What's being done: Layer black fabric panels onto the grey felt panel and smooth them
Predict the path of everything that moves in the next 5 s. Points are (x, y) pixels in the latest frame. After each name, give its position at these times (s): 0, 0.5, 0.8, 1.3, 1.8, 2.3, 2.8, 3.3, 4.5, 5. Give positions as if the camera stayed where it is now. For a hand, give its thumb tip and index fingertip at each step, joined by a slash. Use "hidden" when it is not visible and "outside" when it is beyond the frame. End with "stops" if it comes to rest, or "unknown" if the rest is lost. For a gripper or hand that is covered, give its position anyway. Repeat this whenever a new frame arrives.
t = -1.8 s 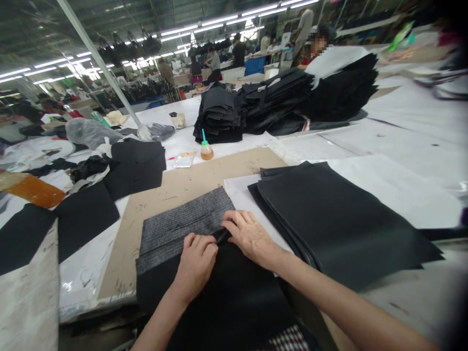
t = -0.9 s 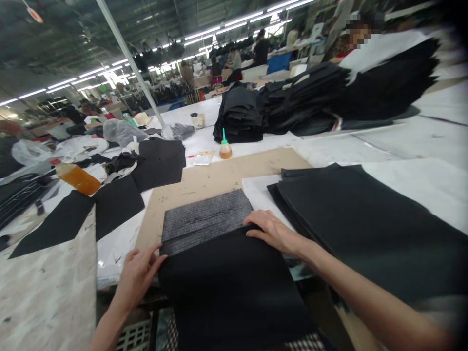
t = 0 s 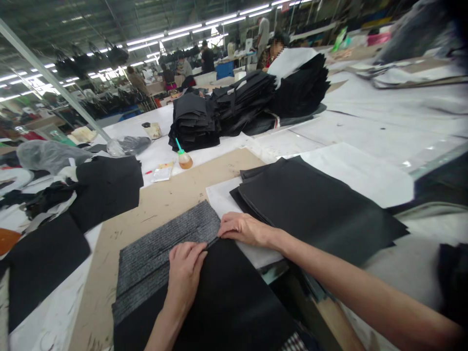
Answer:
black fabric panel: (216, 304) (217, 307) (217, 309) (205, 319) (201, 326) (197, 330) (197, 329) (197, 331) (212, 330) (225, 309)
left hand: (202, 252)/(207, 245) (201, 256)/(212, 248) (203, 258)/(212, 249) (169, 284)/(181, 272) (166, 289)/(181, 272) (127, 319)/(144, 301) (126, 325)/(139, 302) (107, 344)/(124, 320) (138, 334)/(134, 332) (130, 332)/(137, 302)
right hand: (222, 236)/(219, 239) (229, 240)/(223, 243) (230, 241)/(221, 240) (221, 262)/(199, 255) (201, 276)/(187, 267) (194, 286)/(166, 280) (153, 315)/(138, 305) (152, 318)/(129, 312) (198, 274)/(198, 266) (234, 261)/(233, 258)

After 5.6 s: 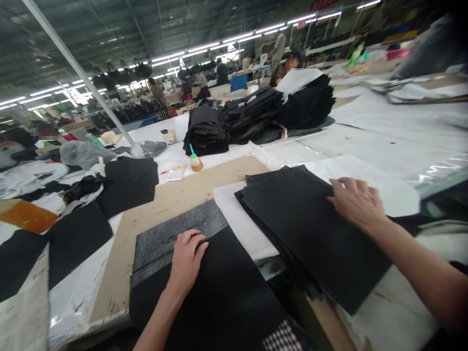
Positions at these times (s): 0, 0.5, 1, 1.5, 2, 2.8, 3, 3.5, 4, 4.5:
black fabric panel: (316, 229) (313, 216) stops
black fabric panel: (208, 294) (209, 290) (207, 289) (224, 269) (203, 292) (211, 277) (213, 278) (213, 278) (211, 281) (207, 290)
left hand: (204, 244)/(206, 240) (207, 241)/(208, 239) (210, 246)/(211, 249) (203, 248)/(199, 234) (130, 283)/(130, 270) (208, 237)/(210, 229) (210, 236)/(210, 225) (207, 238)/(216, 234) (207, 241)/(217, 234) (199, 247)/(204, 239)
right hand: (323, 192)/(323, 185) (224, 239)/(217, 232) (219, 238)/(216, 227) (218, 245)/(222, 236) (218, 240)/(217, 236) (225, 226)/(222, 227) (225, 225)/(224, 229) (228, 226)/(225, 231) (232, 229)/(229, 233) (220, 245)/(210, 238)

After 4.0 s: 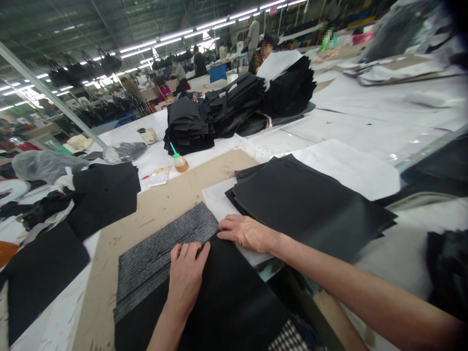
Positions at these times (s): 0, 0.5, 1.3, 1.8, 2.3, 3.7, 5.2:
black fabric panel: (208, 302) (204, 315) (191, 325) (189, 331) (181, 335) (182, 342) (245, 319)
left hand: (199, 255)/(210, 244) (191, 262)/(196, 251) (170, 285)/(178, 272) (141, 310)/(154, 293) (127, 320)/(138, 303) outside/(114, 333) unknown
right hand: (226, 237)/(223, 241) (214, 257)/(203, 251) (191, 278)/(181, 272) (189, 278)/(170, 275) (161, 304)/(146, 296) (137, 328)/(118, 323) (223, 241)/(223, 242)

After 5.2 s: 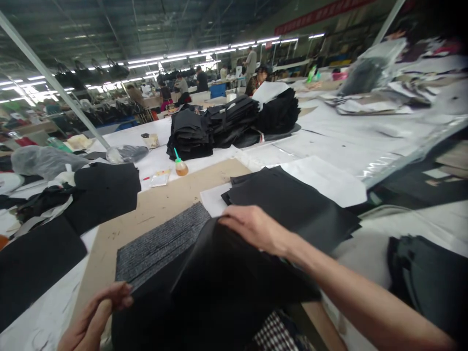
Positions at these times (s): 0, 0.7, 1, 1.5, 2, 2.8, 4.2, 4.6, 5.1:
black fabric panel: (238, 273) (297, 222) (293, 212) stops
black fabric panel: (157, 317) (157, 317) (205, 282) (197, 298) (198, 298) (201, 279) (199, 286) (192, 296) (180, 312)
right hand: (222, 223)/(221, 227) (287, 188)/(286, 184) (236, 218)/(225, 212) (206, 255)/(200, 236) (206, 245)/(206, 239) (211, 242)/(205, 230) (212, 237)/(206, 237) (208, 248)/(195, 242) (196, 254)/(187, 250)

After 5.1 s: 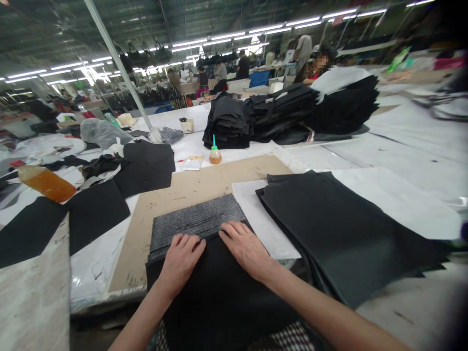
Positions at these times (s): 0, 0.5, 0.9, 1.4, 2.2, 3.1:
black fabric panel: (223, 290) (212, 287) (206, 289) (203, 292) (204, 296) (224, 291)
left hand: (198, 249)/(206, 242) (175, 257)/(186, 248) (173, 261)/(184, 249) (150, 270)/(162, 260) (143, 280)/(153, 265) (167, 266)/(167, 262)
right hand: (227, 241)/(219, 235) (216, 249)/(200, 240) (197, 255)/(189, 247) (188, 262)/(171, 254) (168, 271)/(153, 263) (250, 235)/(238, 231)

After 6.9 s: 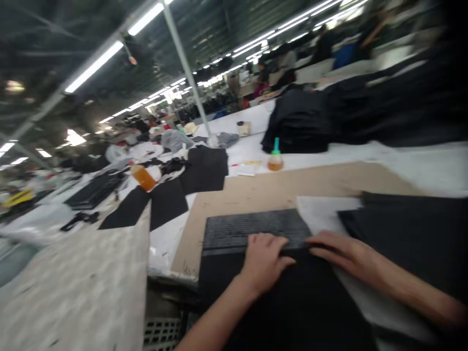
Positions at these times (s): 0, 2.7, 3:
black fabric panel: (282, 302) (221, 261) (221, 261)

